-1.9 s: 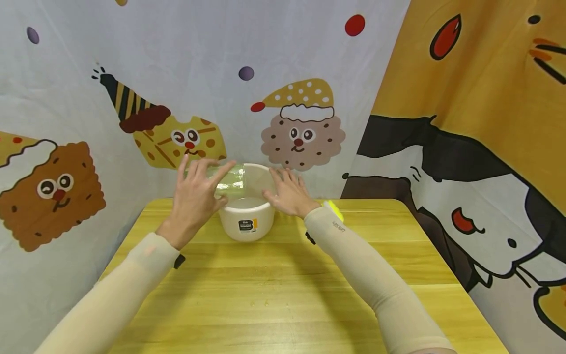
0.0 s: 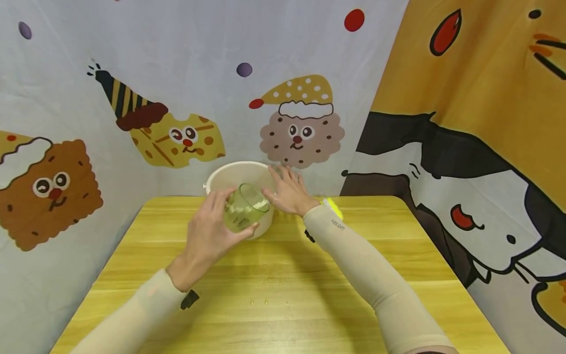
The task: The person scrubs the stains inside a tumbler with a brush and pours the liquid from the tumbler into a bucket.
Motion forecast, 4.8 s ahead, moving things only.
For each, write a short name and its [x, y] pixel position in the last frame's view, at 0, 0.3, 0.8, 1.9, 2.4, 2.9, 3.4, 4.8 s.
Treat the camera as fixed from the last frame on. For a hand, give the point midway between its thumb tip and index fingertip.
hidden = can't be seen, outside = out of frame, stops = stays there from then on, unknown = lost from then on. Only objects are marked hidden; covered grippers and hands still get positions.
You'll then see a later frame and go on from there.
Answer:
translucent green tumbler: [245, 207] [249, 214] [252, 221] [261, 245] [261, 250] stops
left hand: [247, 208] [249, 216] [253, 224] [263, 243] [265, 247] [265, 248] [264, 246] [261, 246]

